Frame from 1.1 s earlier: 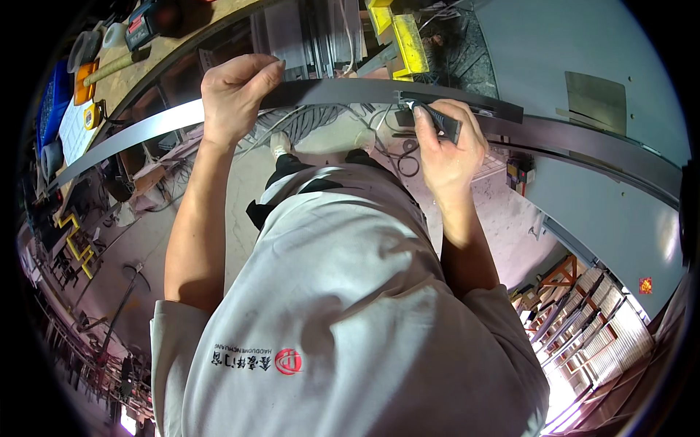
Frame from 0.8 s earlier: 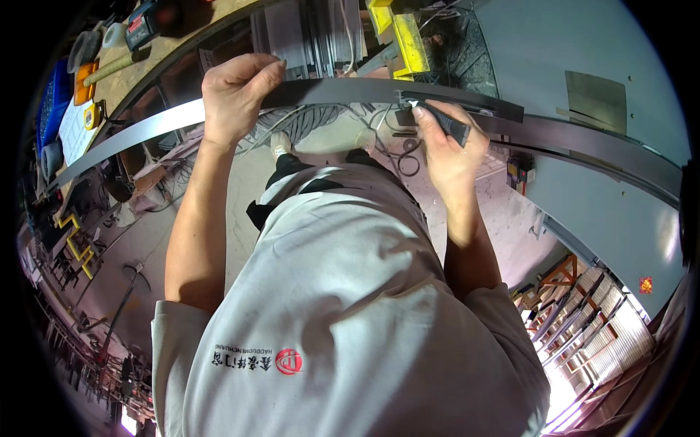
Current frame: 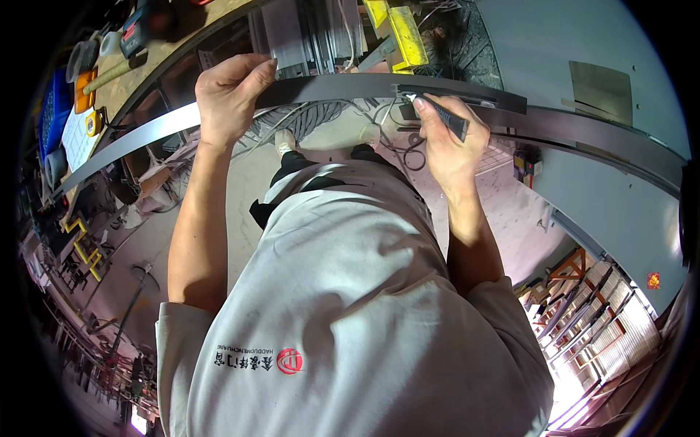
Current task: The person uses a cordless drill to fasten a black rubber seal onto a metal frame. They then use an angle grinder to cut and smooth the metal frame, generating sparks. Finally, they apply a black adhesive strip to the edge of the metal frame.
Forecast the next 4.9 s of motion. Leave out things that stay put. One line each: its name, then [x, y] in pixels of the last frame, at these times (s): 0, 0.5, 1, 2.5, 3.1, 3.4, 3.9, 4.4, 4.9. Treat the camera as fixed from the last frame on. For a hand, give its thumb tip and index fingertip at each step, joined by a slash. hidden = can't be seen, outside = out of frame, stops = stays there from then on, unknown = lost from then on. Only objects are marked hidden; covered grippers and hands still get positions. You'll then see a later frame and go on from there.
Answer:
black adhesive tube with white nozzle: [444, 117] [482, 122] [513, 129] [534, 137] [349, 37] [334, 40] [338, 37] [329, 40] [411, 143]
small white tube cap: hidden hidden hidden hidden [286, 60] [289, 59] [290, 60] [294, 59] [396, 190]
left hand: [275, 66]/[271, 62] [266, 64]/[265, 63] [252, 62]/[252, 62] [262, 65]/[262, 66] [286, 66]/[289, 57] [285, 68]/[288, 56] [286, 68]/[290, 56] [288, 70]/[291, 58] [294, 85]/[294, 53]
right hand: [420, 105]/[425, 99] [456, 105]/[455, 106] [496, 114]/[495, 113] [520, 119]/[520, 113] [312, 43]/[313, 40] [302, 46]/[303, 45] [306, 42]/[305, 43] [289, 58]/[294, 53] [398, 147]/[398, 145]

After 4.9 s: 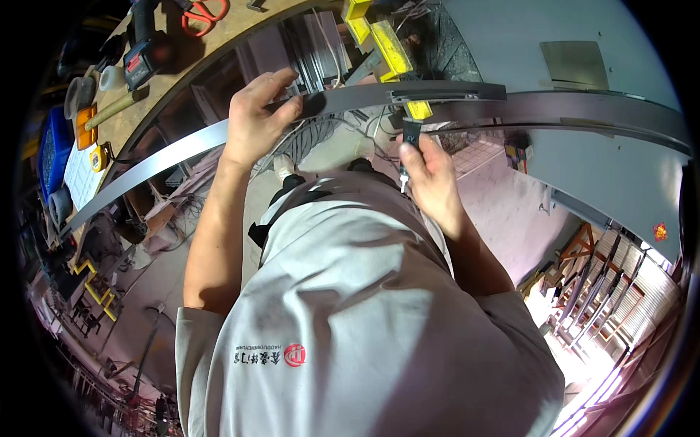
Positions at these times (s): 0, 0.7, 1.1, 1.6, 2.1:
black adhesive tube with white nozzle: [410, 142] [404, 127] stops
small white tube cap: [404, 187] [413, 161] stops
left hand: [298, 103]/[294, 75] [319, 120]/[309, 90] stops
right hand: [399, 147]/[398, 146] [406, 112]/[389, 120] [401, 114]/[389, 129] [401, 109]/[388, 122] [401, 111]/[395, 122]

